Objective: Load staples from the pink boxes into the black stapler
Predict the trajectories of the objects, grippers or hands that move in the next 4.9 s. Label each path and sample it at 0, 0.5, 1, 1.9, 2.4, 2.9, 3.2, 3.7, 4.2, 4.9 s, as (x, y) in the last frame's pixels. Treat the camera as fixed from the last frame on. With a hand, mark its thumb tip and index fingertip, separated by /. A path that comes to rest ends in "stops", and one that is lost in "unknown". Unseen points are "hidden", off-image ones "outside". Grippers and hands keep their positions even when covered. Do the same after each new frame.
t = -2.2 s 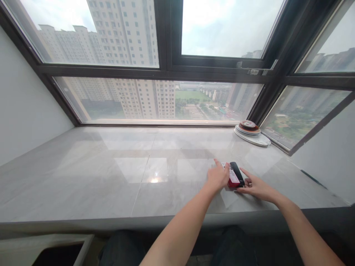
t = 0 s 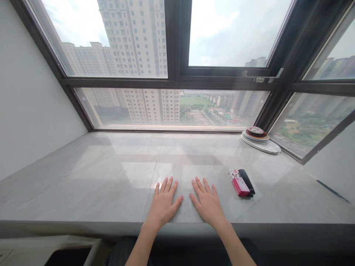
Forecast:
black stapler: (247, 182) (247, 182) (247, 182) (247, 182) (247, 182) (247, 182) (247, 182) (242, 181) (188, 181) (202, 186)
pink staple box: (241, 185) (241, 185) (241, 185) (241, 185) (241, 185) (241, 185) (241, 185) (236, 184) (180, 185) (156, 175)
small white patterned box: (234, 174) (234, 174) (234, 174) (234, 174) (234, 174) (234, 174) (234, 174) (231, 174) (179, 174) (180, 172)

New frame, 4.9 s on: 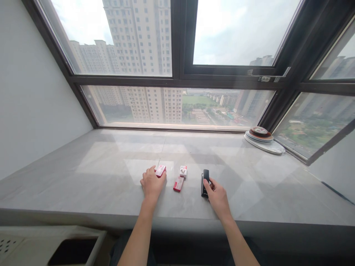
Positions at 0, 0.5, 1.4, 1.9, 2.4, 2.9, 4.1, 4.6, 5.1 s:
black stapler: (205, 183) (206, 182) (210, 183) (193, 181) (205, 184) (204, 181) (207, 182) (203, 183) (203, 183)
pink staple box: (179, 184) (179, 184) (191, 192) (197, 198) (199, 197) (196, 197) (189, 196) (197, 195) (198, 195)
left hand: (163, 172)/(158, 166) (167, 187)/(164, 178) (189, 197)/(190, 188) (190, 203)/(192, 189) (192, 203)/(192, 195) (187, 203)/(188, 196) (186, 203)/(188, 191) (183, 198)/(182, 195) (191, 192)/(191, 187)
right hand: (207, 180)/(205, 183) (207, 181)/(206, 180) (213, 184)/(209, 176) (193, 174)/(193, 172) (209, 190)/(209, 196) (201, 186)/(200, 188) (185, 187)/(185, 190) (209, 193)/(210, 197) (220, 191)/(222, 189)

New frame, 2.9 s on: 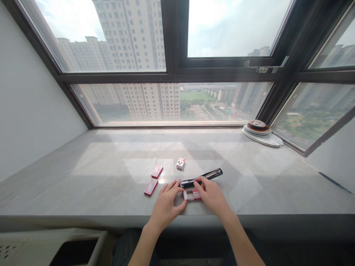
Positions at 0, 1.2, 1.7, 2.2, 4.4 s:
black stapler: (201, 178) (204, 179) (200, 180) (200, 181) (189, 184)
pink staple box: (157, 172) (157, 172) (157, 172) (157, 172) (173, 173)
pink staple box: (193, 195) (186, 194) (194, 193) (195, 193) hidden
small white patterned box: (181, 163) (181, 163) (181, 163) (181, 163) (180, 172)
left hand: (184, 202)/(186, 194) (184, 202)/(186, 190) (180, 197)/(179, 193) (188, 191)/(188, 185) (180, 182)/(183, 173)
right hand: (198, 183)/(197, 185) (182, 186)/(182, 188) (206, 190)/(207, 194) (218, 187)/(219, 186) (191, 178)/(189, 180)

